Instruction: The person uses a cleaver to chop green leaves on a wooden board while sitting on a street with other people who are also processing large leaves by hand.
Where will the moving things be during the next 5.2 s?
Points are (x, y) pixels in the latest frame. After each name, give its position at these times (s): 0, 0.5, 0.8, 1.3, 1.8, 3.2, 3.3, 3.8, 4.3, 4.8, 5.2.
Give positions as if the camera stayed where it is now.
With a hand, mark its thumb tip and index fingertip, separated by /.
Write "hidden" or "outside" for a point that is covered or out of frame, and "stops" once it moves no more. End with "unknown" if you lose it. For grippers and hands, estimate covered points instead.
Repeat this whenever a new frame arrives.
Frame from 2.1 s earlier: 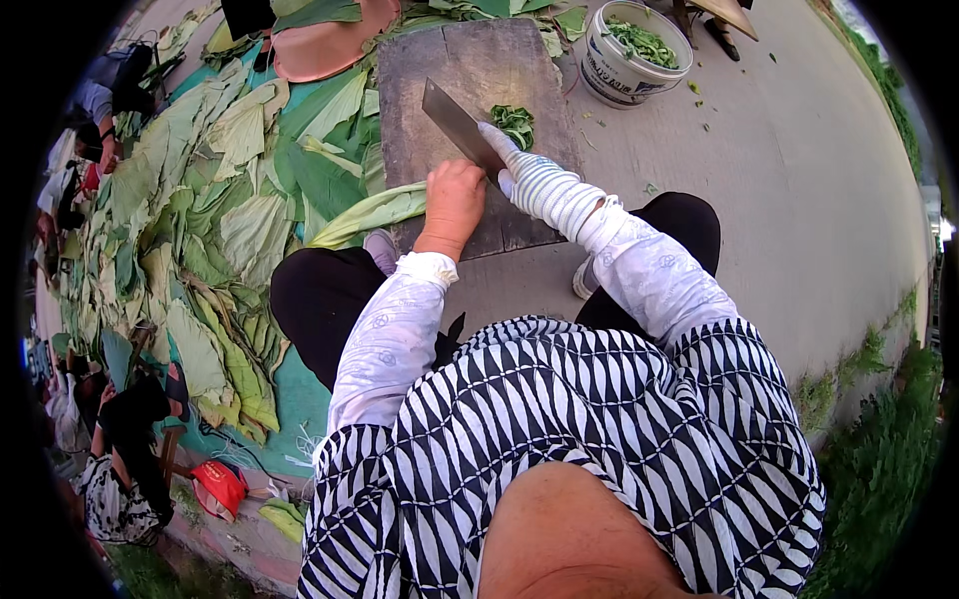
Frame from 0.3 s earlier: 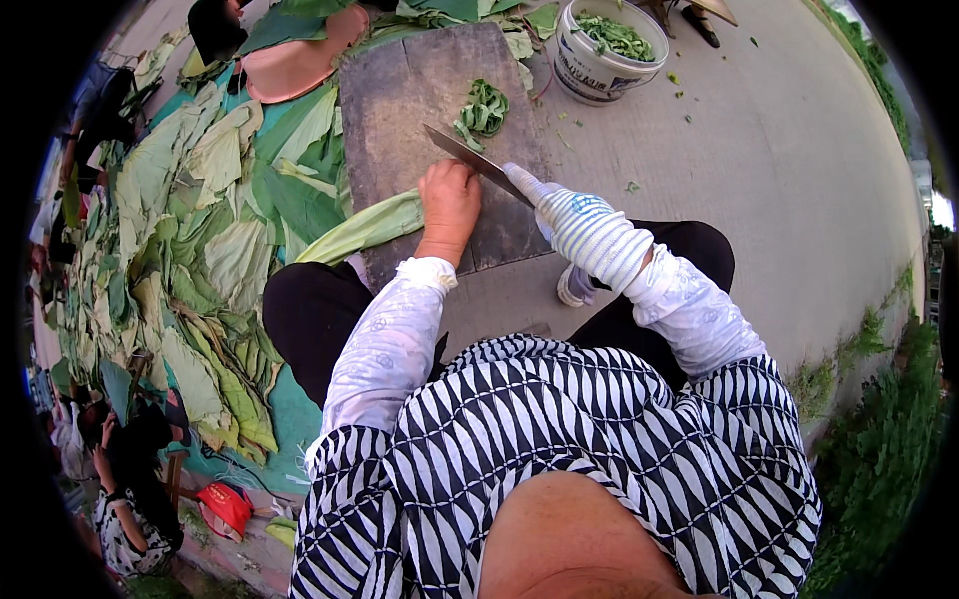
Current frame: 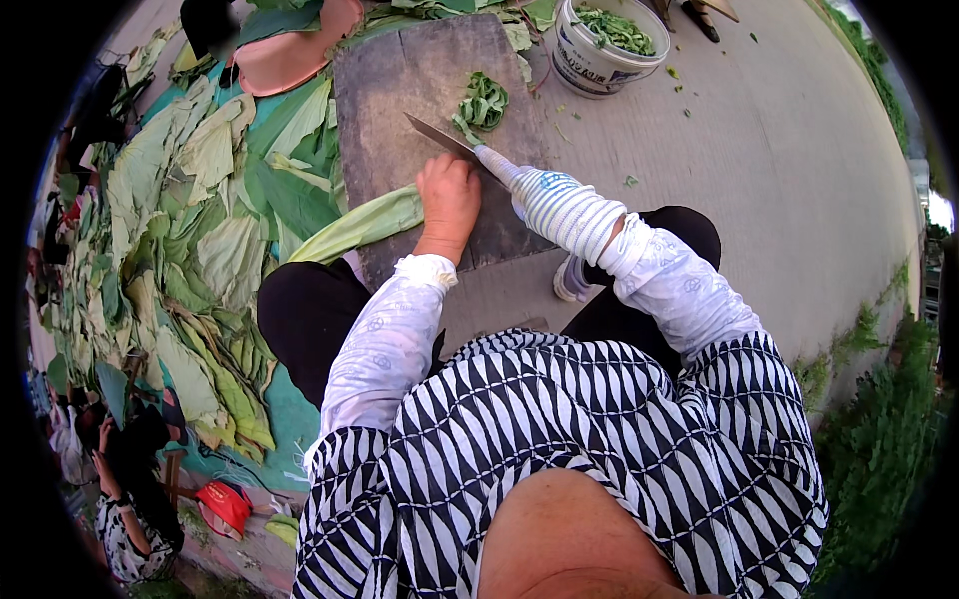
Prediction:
steel cleaver with black handle: (453, 145) (459, 128) (469, 151) (475, 156) (464, 124) (464, 128) (459, 126) (467, 160) (441, 136) (453, 144) (455, 159)
left hand: (474, 171)/(472, 165) (468, 171)/(469, 167) (467, 167)/(465, 165) (470, 170)/(469, 168) (471, 169)/(470, 167) (463, 183)/(465, 172) (460, 178)/(462, 170) (456, 171)/(457, 169) (458, 173)/(458, 168) (451, 175)/(452, 172) (452, 176)/(451, 175)
right hand: (520, 187)/(482, 147) (507, 174)/(487, 120) (528, 202)/(500, 147) (532, 203)/(501, 147) (496, 168)/(485, 112) (494, 165)/(484, 108) (499, 171)/(485, 114) (512, 204)/(491, 146) (484, 176)/(460, 123) (495, 192)/(482, 128) (500, 202)/(479, 146)

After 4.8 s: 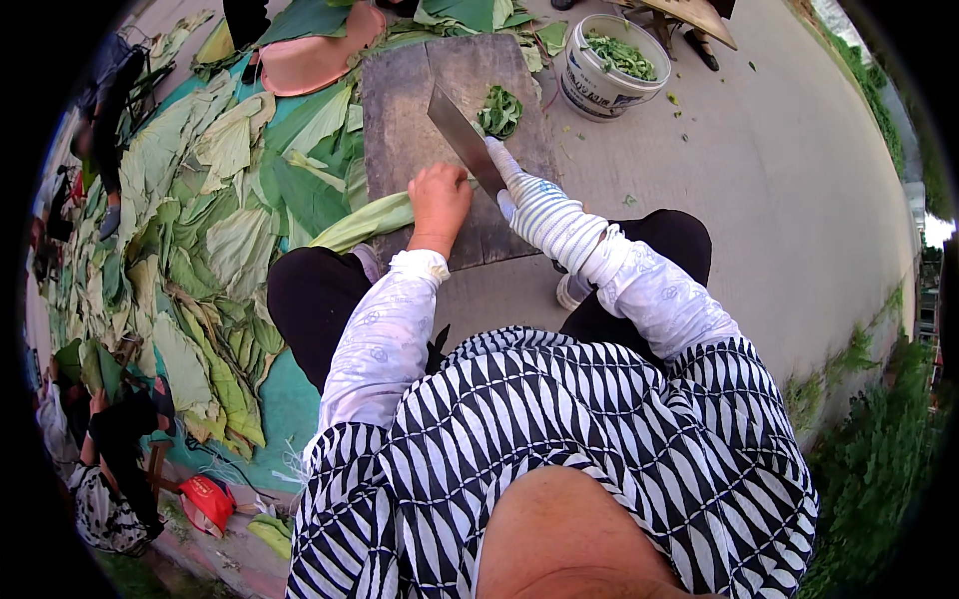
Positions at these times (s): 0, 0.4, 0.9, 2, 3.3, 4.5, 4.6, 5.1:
steel cleaver with black handle: (469, 145) (469, 160) (459, 142) (468, 166) (432, 114) (461, 157) stops
rolled bundle of green leaves: (388, 213) (386, 213) (385, 216) (383, 216) (398, 222) (420, 206) (409, 209) (408, 207)
pile of chopped leaf strips: (499, 112) (499, 112) (499, 112) (499, 112) (503, 87) (496, 104) stops
left hand: (463, 178)/(464, 175) (463, 179)/(462, 178) (466, 191)/(464, 180) (453, 177)/(453, 178) (483, 189)/(478, 185) (495, 189)/(492, 184) (491, 200)/(490, 192) (440, 204)/(439, 196)
right hand: (505, 192)/(496, 133) (509, 202)/(492, 150) (492, 176)/(481, 125) (506, 207)/(489, 155) (491, 120)/(465, 107) (508, 194)/(502, 183) (506, 192)/(500, 183) (500, 198)/(499, 186)

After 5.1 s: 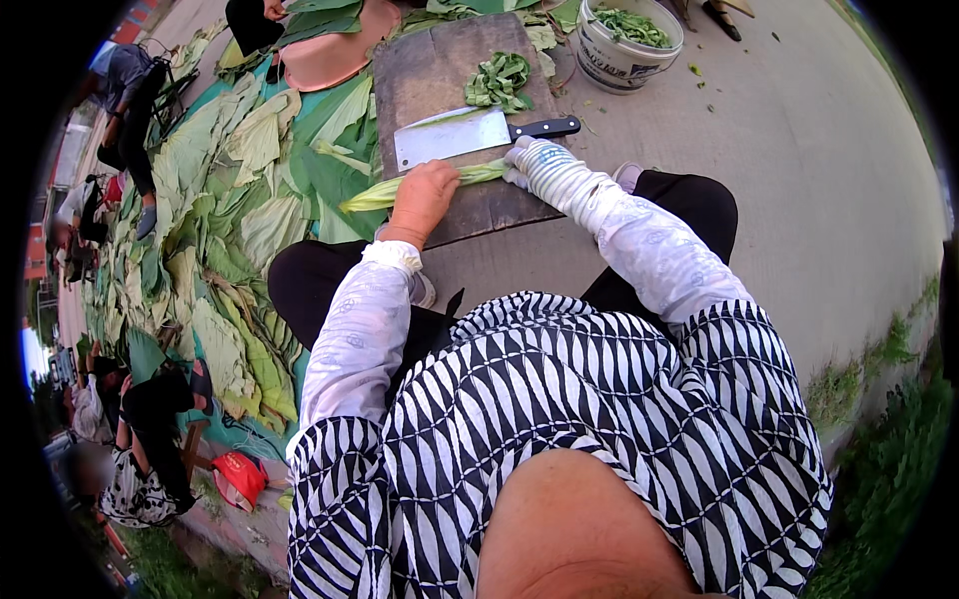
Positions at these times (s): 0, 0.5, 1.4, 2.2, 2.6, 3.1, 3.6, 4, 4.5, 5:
steel cleaver with black handle: (468, 135) (468, 135) (468, 135) (468, 135) (468, 135) (468, 135) (471, 124) (455, 123) (476, 98) (483, 138)
rolled bundle of green leaves: (424, 183) (424, 184) (421, 190) (422, 197) (416, 206) (417, 204) (434, 196) (429, 204) stops
left hand: (455, 179)/(454, 171) (457, 168)/(454, 171) (464, 172)/(474, 165) (498, 180)/(491, 179) (496, 185)/(490, 168) (495, 164)/(491, 157) (498, 164)/(497, 157) (500, 164)/(504, 153) (492, 163)/(495, 148) (495, 167)/(496, 155)
right hand: (514, 170)/(512, 159) (505, 166)/(516, 157) (505, 163)/(496, 149) (522, 164)/(507, 157) (507, 173)/(496, 159) (499, 154)/(492, 146) (525, 123)/(511, 104) (515, 139)/(485, 118) (530, 139)/(516, 104) (574, 200)/(530, 157)

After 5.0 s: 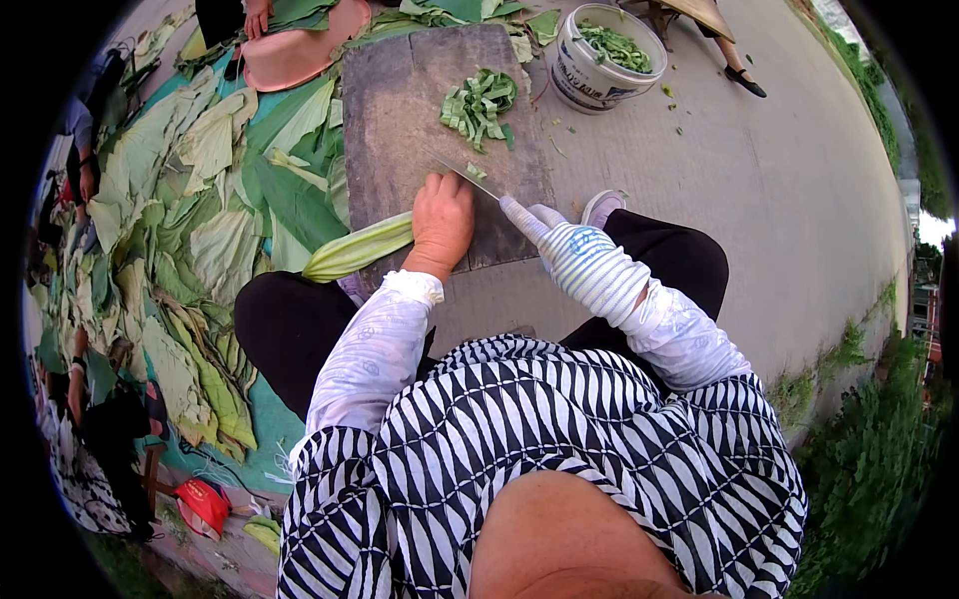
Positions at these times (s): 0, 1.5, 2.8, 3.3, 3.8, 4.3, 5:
steel cleaver with black handle: (466, 175) (484, 188) (482, 198) (442, 161) (451, 124) (466, 196) (435, 143)
right hand: (553, 241)/(512, 195) (559, 252)/(533, 214) (542, 245)/(533, 217) (491, 199)/(495, 185) (485, 162)/(495, 145) (527, 242)/(525, 220) (478, 171)/(486, 152)

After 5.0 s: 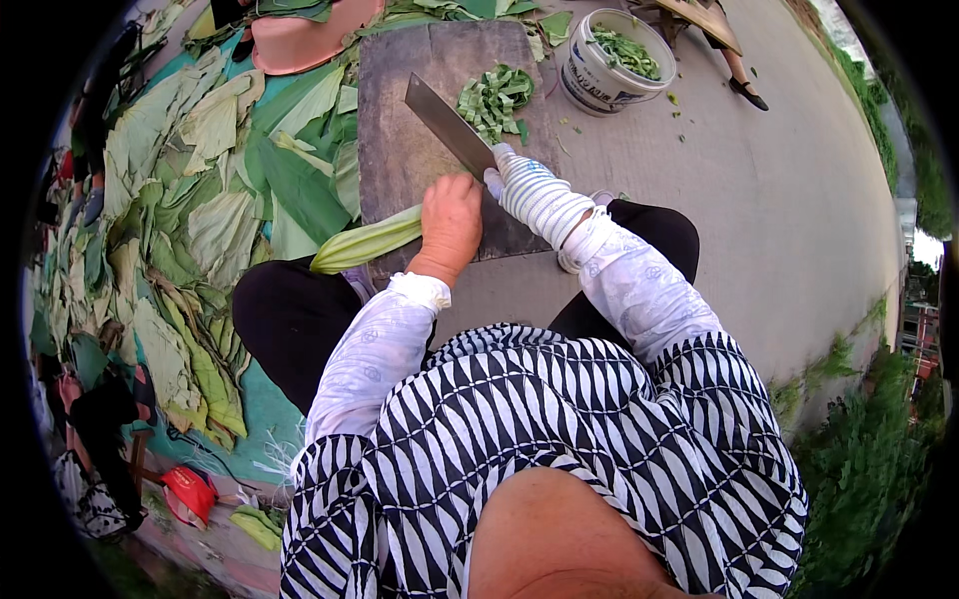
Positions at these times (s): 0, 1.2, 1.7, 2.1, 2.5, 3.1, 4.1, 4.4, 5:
steel cleaver with black handle: (456, 133) (465, 150) (496, 195) (487, 187) (472, 143) (487, 191) (464, 128) (472, 179) (467, 185)
right hand: (491, 165)/(499, 147) (510, 194)/(515, 177) (546, 254)/(544, 215) (534, 234)/(539, 223) (503, 185)/(518, 175) (531, 244)/(542, 232) (490, 178)/(505, 168) (514, 230)/(527, 222) (514, 236)/(523, 228)

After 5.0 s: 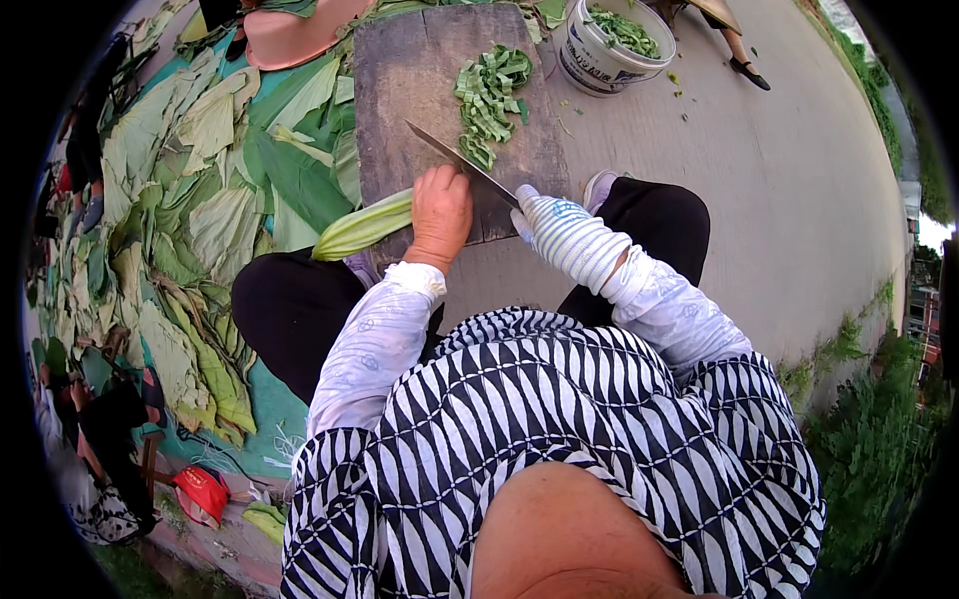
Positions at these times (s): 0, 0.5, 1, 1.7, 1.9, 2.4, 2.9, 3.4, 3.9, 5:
steel cleaver with black handle: (468, 166) (472, 161) (429, 82) (494, 102) (517, 98) (476, 99) (474, 104) (466, 113) (471, 70) (481, 157)
rolled bundle of green leaves: (385, 216) (385, 217) (391, 210) (396, 188) (392, 183) (393, 188) (403, 196) (418, 204) (410, 194) (407, 226)
pile of chopped leaf strips: (490, 100) (490, 100) (490, 69) (482, 83) stops
left hand: (465, 185)/(465, 176) (467, 183)/(468, 176) (468, 177)/(470, 165) (473, 155)/(471, 152) (467, 149)/(466, 143) (466, 157)/(464, 147) (468, 169)/(471, 154) (485, 167)/(484, 153) (483, 164)/(483, 160) (472, 178)/(476, 162)
right hand: (518, 216)/(527, 208) (534, 176)/(535, 160) (475, 103)/(480, 89) (537, 151)/(542, 134) (556, 149)/(559, 136) (521, 148)/(521, 134) (520, 150)/(518, 137) (522, 153)/(521, 136) (523, 118)/(519, 101) (547, 194)/(537, 170)

